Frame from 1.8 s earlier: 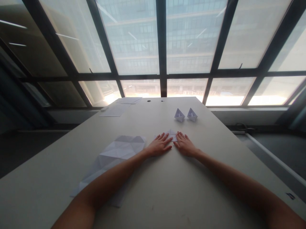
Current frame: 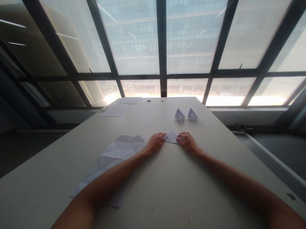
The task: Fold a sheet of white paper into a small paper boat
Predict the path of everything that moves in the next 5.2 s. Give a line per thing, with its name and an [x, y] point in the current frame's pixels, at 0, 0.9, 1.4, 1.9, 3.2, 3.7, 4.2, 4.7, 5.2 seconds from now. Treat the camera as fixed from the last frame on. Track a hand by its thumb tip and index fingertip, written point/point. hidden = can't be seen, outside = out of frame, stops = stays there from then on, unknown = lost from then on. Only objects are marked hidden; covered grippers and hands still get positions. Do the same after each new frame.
right hand: [178, 138]/[177, 137] [178, 139]/[180, 138] [179, 137]/[180, 136] [180, 136]/[180, 138] [182, 134]/[182, 137] [182, 134]/[182, 136] [182, 134]/[182, 137] [181, 134]/[182, 136] [179, 136]/[180, 139]

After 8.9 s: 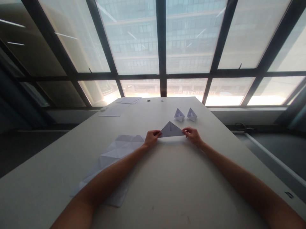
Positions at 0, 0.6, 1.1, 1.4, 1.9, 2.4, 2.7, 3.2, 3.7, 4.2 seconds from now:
white paper folded into a triangle: [171, 130] [171, 132] [171, 138] [172, 138] [171, 142] [171, 144] [171, 142] [170, 141] [170, 141] [171, 145]
left hand: [162, 133]/[163, 133] [162, 134]/[163, 130] [163, 138]/[167, 133] [165, 142]/[173, 140] [167, 145]/[171, 143] [168, 148]/[175, 141] [169, 147]/[175, 141] [168, 143]/[173, 137] [168, 144]/[172, 137] [170, 150]/[175, 140]
right hand: [182, 132]/[182, 132] [184, 132]/[181, 130] [184, 135]/[182, 135] [184, 135]/[183, 136] [174, 142]/[173, 141] [175, 139]/[174, 134] [179, 137]/[179, 131] [172, 148]/[166, 146] [171, 155]/[173, 158] [173, 142]/[172, 135]

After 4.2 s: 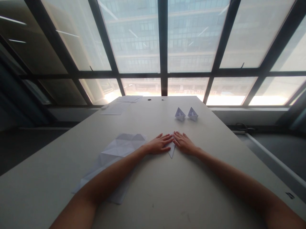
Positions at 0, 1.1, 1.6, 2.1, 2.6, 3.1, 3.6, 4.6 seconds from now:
white paper folded into a triangle: [171, 144] [172, 140] [172, 140] [172, 139] [171, 138] [172, 138] [171, 138] [173, 136]
left hand: [171, 149]/[175, 139] [171, 146]/[172, 136] [170, 145]/[173, 137] [167, 140]/[170, 135] [172, 146]/[171, 134] [172, 144]/[170, 134] [170, 143]/[170, 134] [167, 137]/[168, 136]
right hand: [173, 141]/[172, 134] [177, 139]/[180, 135] [176, 140]/[174, 136] [175, 140]/[176, 138] [174, 141]/[175, 138] [172, 143]/[174, 138] [174, 142]/[174, 137] [179, 137]/[178, 127]

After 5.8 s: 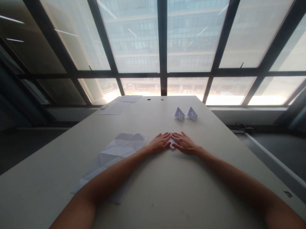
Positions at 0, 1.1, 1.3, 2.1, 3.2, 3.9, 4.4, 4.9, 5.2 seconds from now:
left hand: [171, 143]/[173, 135] [172, 148]/[174, 136] [172, 152]/[173, 135] [170, 144]/[172, 135] [170, 143]/[172, 138] [165, 136]/[168, 130] [165, 136]/[166, 133] [169, 143]/[172, 135] [171, 147]/[173, 135]
right hand: [173, 145]/[169, 136] [171, 148]/[168, 140] [174, 144]/[169, 140] [174, 143]/[171, 134] [178, 138]/[176, 138] [177, 136]/[178, 139] [179, 137]/[177, 135] [174, 142]/[169, 137] [173, 142]/[168, 136]

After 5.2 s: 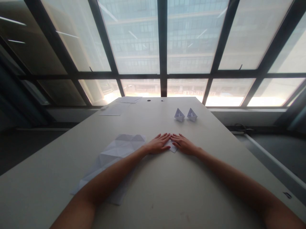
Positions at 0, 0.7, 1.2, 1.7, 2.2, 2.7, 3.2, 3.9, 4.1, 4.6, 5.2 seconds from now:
left hand: [170, 148]/[173, 136] [171, 148]/[172, 136] [168, 141]/[172, 136] unknown
right hand: [173, 144]/[168, 137] [169, 148]/[168, 137] [171, 145]/[170, 136] [173, 143]/[173, 134] [177, 139]/[176, 133] [181, 135]/[181, 130] [183, 135]/[179, 130] [178, 140]/[175, 138] [177, 140]/[174, 138] [173, 147]/[171, 136] [172, 145]/[171, 136]

